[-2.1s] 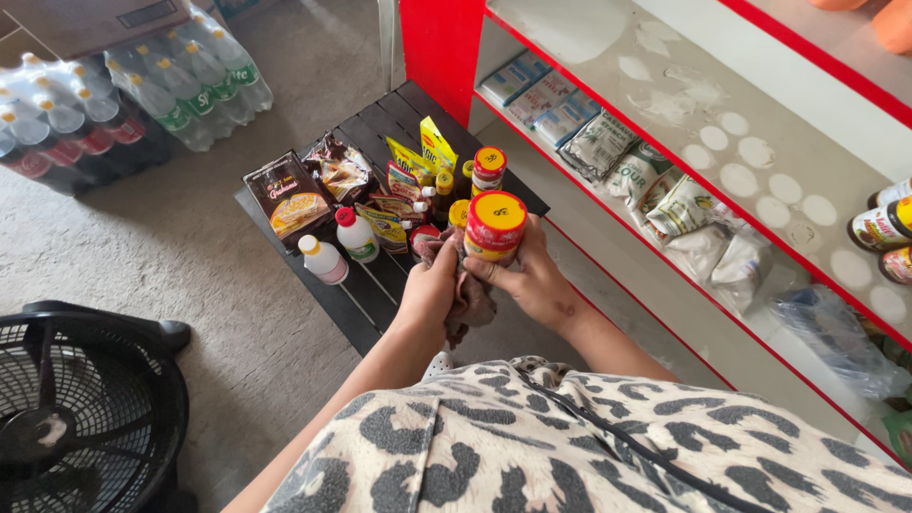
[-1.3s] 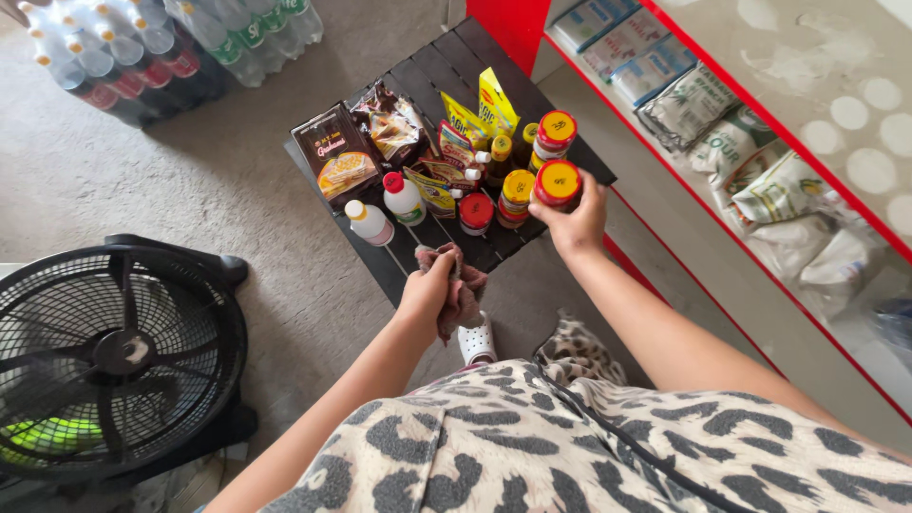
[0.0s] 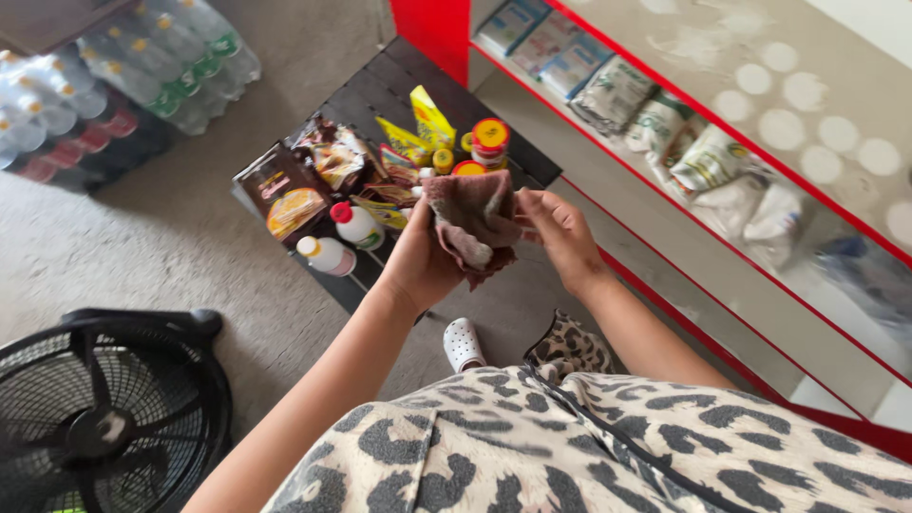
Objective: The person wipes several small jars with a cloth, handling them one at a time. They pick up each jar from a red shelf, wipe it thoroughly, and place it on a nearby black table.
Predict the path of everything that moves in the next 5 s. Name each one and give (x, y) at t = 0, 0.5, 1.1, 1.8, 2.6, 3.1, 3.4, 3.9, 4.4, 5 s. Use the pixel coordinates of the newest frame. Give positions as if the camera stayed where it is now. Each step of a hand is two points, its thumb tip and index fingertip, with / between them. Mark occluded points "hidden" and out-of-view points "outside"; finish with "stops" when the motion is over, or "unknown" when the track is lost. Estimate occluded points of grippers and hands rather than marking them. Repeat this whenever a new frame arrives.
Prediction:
pinkish-brown cloth: (473, 221) (629, 249) (815, 253) (811, 230) (863, 208) outside outside outside outside outside
dark jar with yellow-sealed lid: outside outside outside (896, 147) (812, 166) (851, 172) (890, 173) (829, 202) outside (911, 157)
left hand: (427, 188)/(481, 189) (605, 203)/(641, 226) (805, 234)/(814, 224) (809, 212)/(812, 209) (843, 161)/(887, 159) outside outside outside outside outside
right hand: (530, 200)/(513, 202) (678, 243)/(669, 239) outside outside outside outside outside outside outside outside

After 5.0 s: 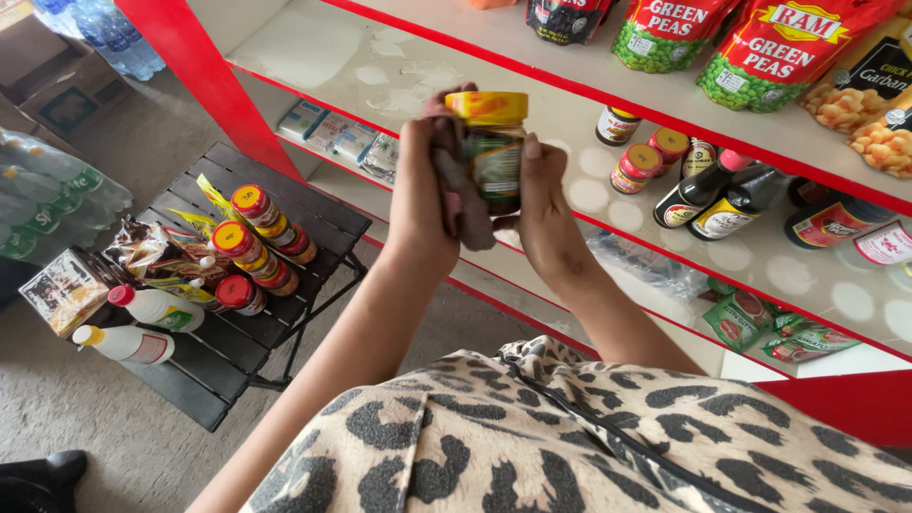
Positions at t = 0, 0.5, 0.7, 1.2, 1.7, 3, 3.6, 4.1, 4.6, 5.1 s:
pinkish-brown cloth: (456, 178) (491, 160) (457, 176) (453, 211) (467, 256) (477, 190) (521, 209) (429, 254) (428, 231) (459, 190)
dark jar with yellow-sealed lid: (492, 151) (538, 153) (513, 161) (495, 175) (515, 185) (502, 228) (522, 258) (473, 213) (472, 230) (485, 246)
left hand: (432, 123)/(469, 96) (466, 102)/(500, 123) (446, 111)/(503, 120) (461, 165)/(507, 158) (434, 205)/(464, 227) (455, 138)/(474, 165) (525, 243)/(547, 213) (419, 190)/(466, 209) (410, 182)/(464, 193) (476, 203)/(474, 181)
right hand: (539, 140)/(515, 155) (586, 126)/(514, 99) (574, 137)/(515, 105) (464, 203)/(491, 141) (487, 222)/(521, 152) (487, 269)/(541, 110) (496, 315)/(467, 246) (464, 264)/(502, 128) (475, 274)/(482, 195) (461, 274)/(449, 187)

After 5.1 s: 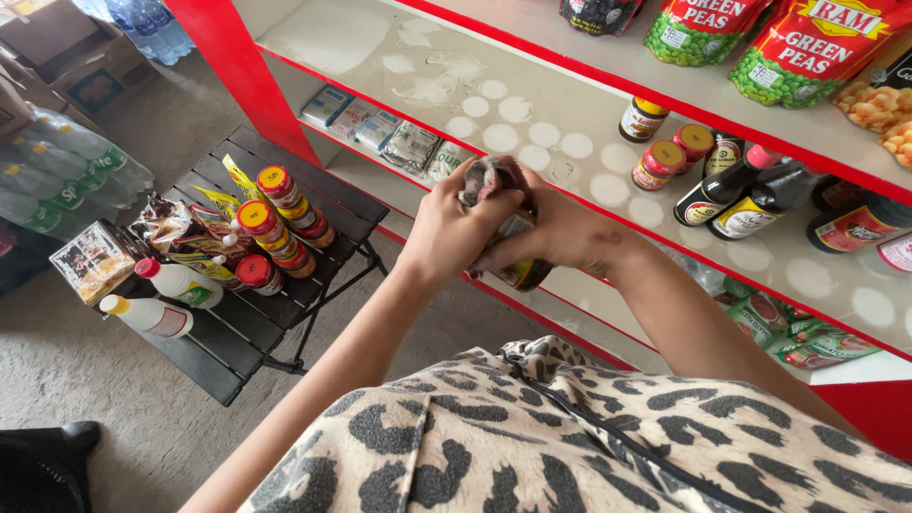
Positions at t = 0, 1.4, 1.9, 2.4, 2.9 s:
pinkish-brown cloth: (492, 182) (443, 273) (460, 241) (547, 210) (504, 181)
dark jar with yellow-sealed lid: (516, 239) (479, 268) (527, 235) (544, 255) (552, 191)
left hand: (509, 197)/(507, 175) (452, 210)/(488, 262) (422, 185)/(479, 190) (559, 219)/(536, 204) (518, 175)/(507, 150)
right hand: (489, 266)/(480, 180) (484, 314)/(490, 180) (501, 263)/(529, 189) (513, 242)/(515, 207) (558, 181)/(526, 170)

